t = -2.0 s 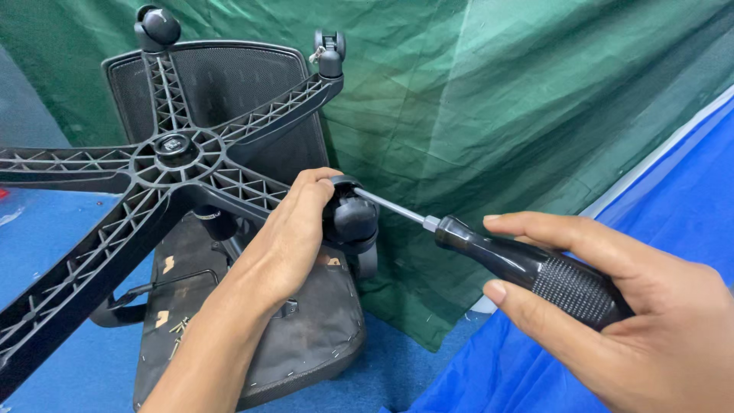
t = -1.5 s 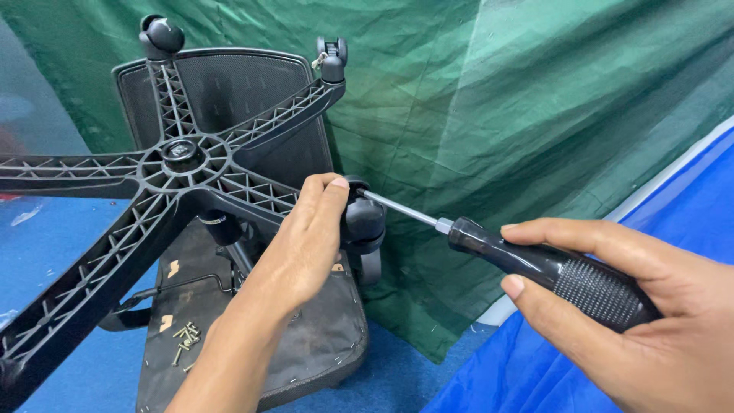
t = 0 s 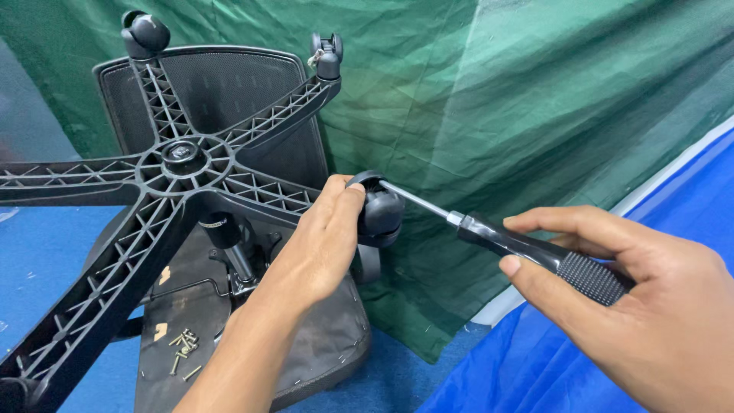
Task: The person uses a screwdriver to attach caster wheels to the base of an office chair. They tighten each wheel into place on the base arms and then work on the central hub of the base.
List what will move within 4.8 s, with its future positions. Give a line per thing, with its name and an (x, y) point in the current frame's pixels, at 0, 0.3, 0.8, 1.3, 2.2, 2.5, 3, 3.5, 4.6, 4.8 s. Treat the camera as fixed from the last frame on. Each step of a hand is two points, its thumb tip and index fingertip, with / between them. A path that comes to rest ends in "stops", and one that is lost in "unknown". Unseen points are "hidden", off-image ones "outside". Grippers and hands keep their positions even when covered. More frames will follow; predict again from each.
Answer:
black-handled screwdriver: (505, 242) (519, 245) (495, 237) (495, 241) (501, 234) (500, 228) (508, 230) (515, 214) (515, 220) (520, 220)
left hand: (351, 185)/(364, 194) (352, 181)/(360, 193) (354, 177)/(359, 190) (354, 177)/(359, 194) (354, 171)/(358, 188) (365, 170)/(357, 192) (400, 189)/(368, 156) (457, 248)/(493, 180) (498, 235)/(508, 194) (498, 234)/(507, 199)
right hand: (513, 269)/(517, 226) (530, 271)/(533, 225) (500, 285)/(506, 219) (505, 286)/(514, 214) (521, 273)/(528, 217) (535, 254)/(533, 215) (513, 263)/(523, 210) (528, 233)/(552, 191) (590, 205)/(571, 198) (539, 260)/(566, 192)

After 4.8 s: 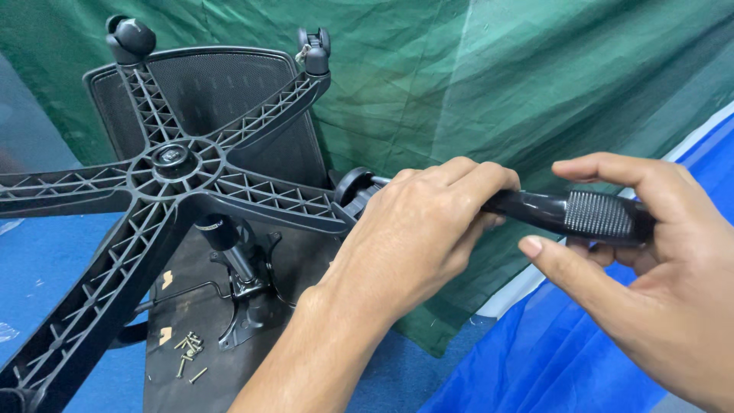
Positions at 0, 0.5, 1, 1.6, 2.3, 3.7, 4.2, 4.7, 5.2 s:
black-handled screwdriver: (522, 206) (514, 202) (524, 201) (559, 199) (521, 194) (474, 187) (454, 171) (436, 173) (441, 118)
left hand: (500, 220)/(508, 185) (498, 219)/(505, 176) (497, 206)/(512, 173) (307, 158)/(302, 132) (353, 168)/(358, 149) (450, 198)/(451, 164) (439, 184)/(439, 152) (427, 186)/(418, 123) (418, 163)/(383, 97)
right hand: (541, 245)/(567, 176) (548, 219)/(557, 180) (565, 197)/(553, 171) (643, 165)/(615, 169) (559, 193)/(559, 165) (488, 208)/(504, 162) (487, 168)/(495, 136) (458, 190)/(482, 102) (454, 49)/outside

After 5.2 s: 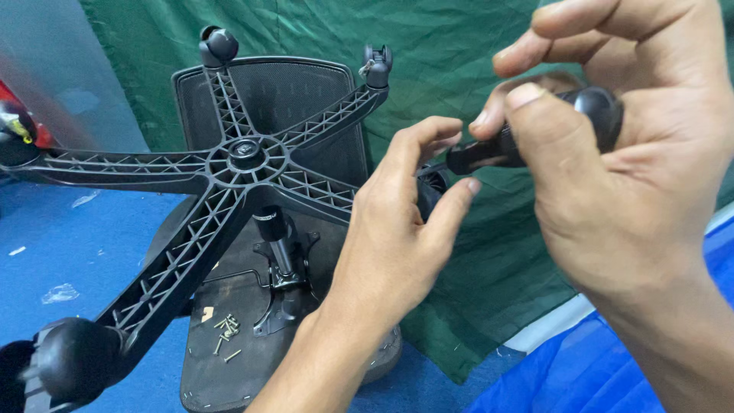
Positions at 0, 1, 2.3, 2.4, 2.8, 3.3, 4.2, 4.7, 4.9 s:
black-handled screwdriver: (505, 146) (533, 71) (480, 38) (481, 35) (493, 32) (503, 35) (490, 43) (484, 47) (490, 50)
left hand: (472, 184)/(448, 121) (508, 103)/(506, 59) (462, 77)/(461, 37) (463, 77)/(462, 48) (485, 76)/(475, 52) (493, 85)/(491, 92) (500, 86)/(483, 109) (488, 88)/(474, 67) (493, 97)/(484, 90)
right hand: (526, 87)/(568, 27) outside outside outside outside outside outside outside outside

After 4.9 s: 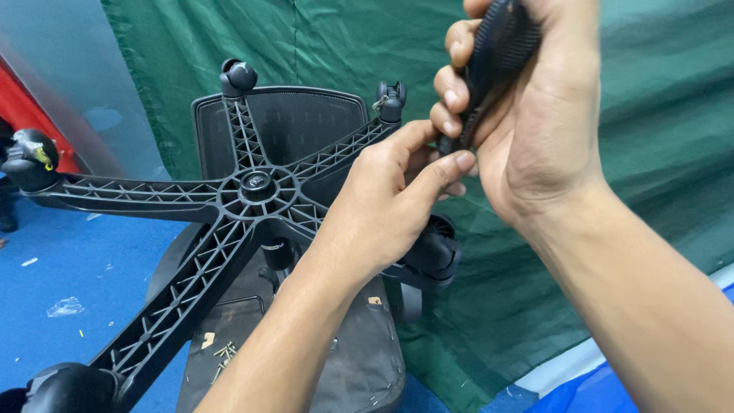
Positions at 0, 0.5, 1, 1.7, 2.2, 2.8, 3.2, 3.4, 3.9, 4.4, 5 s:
black-handled screwdriver: (468, 115) (475, 119) (478, 113) (469, 112) (462, 103) (458, 50) (492, 26) (499, 16) (506, 129) (504, 198) (410, 237)
black five-arm chair base with casters: (257, 190) (257, 190) (257, 190) (257, 190) (257, 190) (257, 190) (257, 190) (257, 190) (257, 190) (257, 190) (237, 190)
left hand: (472, 157)/(467, 146) (463, 168)/(467, 125) (455, 169)/(459, 131) (459, 149)/(459, 111) (465, 124)/(459, 100) (464, 69)/(432, 25) outside outside (342, 127)/(333, 83) (7, 342)/outside (42, 390)/(19, 341)
right hand: outside/(487, 25) outside/(493, 71) outside/(496, 47) outside/(499, 32) (562, 7)/(481, 20) (491, 9)/(459, 36) outside outside (626, 6)/(547, 43) (573, 81)/(511, 118) (456, 119)/(410, 163)

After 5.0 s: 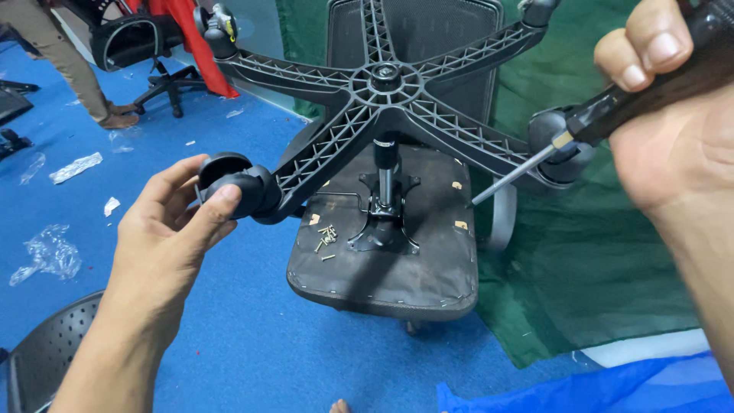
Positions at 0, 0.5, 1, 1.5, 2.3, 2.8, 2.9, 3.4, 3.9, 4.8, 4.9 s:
black-handled screwdriver: (602, 115) (507, 114) (452, 65) (417, 80) (363, 2) (300, 5) outside outside outside (234, 57) (224, 61)
black five-arm chair base with casters: (385, 83) (426, 81) (425, 88) (420, 101) stops
left hand: (231, 195)/(212, 162) (339, 170)/(348, 134) (322, 194)/(347, 146) (321, 89)/(366, 85) outside outside outside outside outside outside outside
right hand: outside/(647, 18) outside outside outside outside outside outside outside (241, 16)/outside outside outside

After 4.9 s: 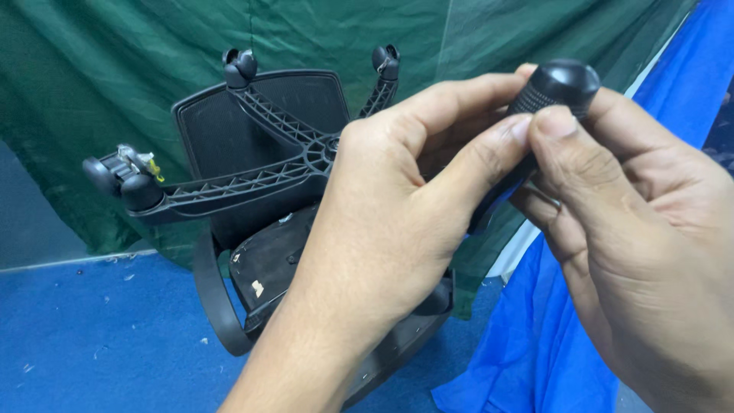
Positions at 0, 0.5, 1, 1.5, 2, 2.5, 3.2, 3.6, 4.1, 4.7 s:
black-handled screwdriver: (510, 178) (492, 201) (490, 185) (518, 168) (629, 156) (481, 226) (531, 189) (522, 163) (523, 150) (468, 185)
black five-arm chair base with casters: (333, 153) (333, 153) (333, 153) (333, 153) (332, 156) (332, 156) (331, 161) (316, 161) (309, 159) (317, 159)
left hand: (520, 129)/(530, 82) (502, 158)/(499, 111) (496, 158)/(488, 117) (440, 241)/(410, 189) (404, 328)/(351, 275) (446, 302)/(376, 253) (289, 221)/(252, 210) (333, 261)/(288, 251) (358, 247)/(313, 265) (289, 200)/(254, 187)
right hand: (563, 115)/(517, 82) (543, 149)/(538, 104) (511, 124)/(514, 87) (532, 130)/(561, 63) (604, 56)/(590, 34) (435, 249)/(459, 213) (495, 211)/(522, 186) (491, 184)/(514, 162) (490, 164)/(517, 136) (431, 204)/(454, 206)

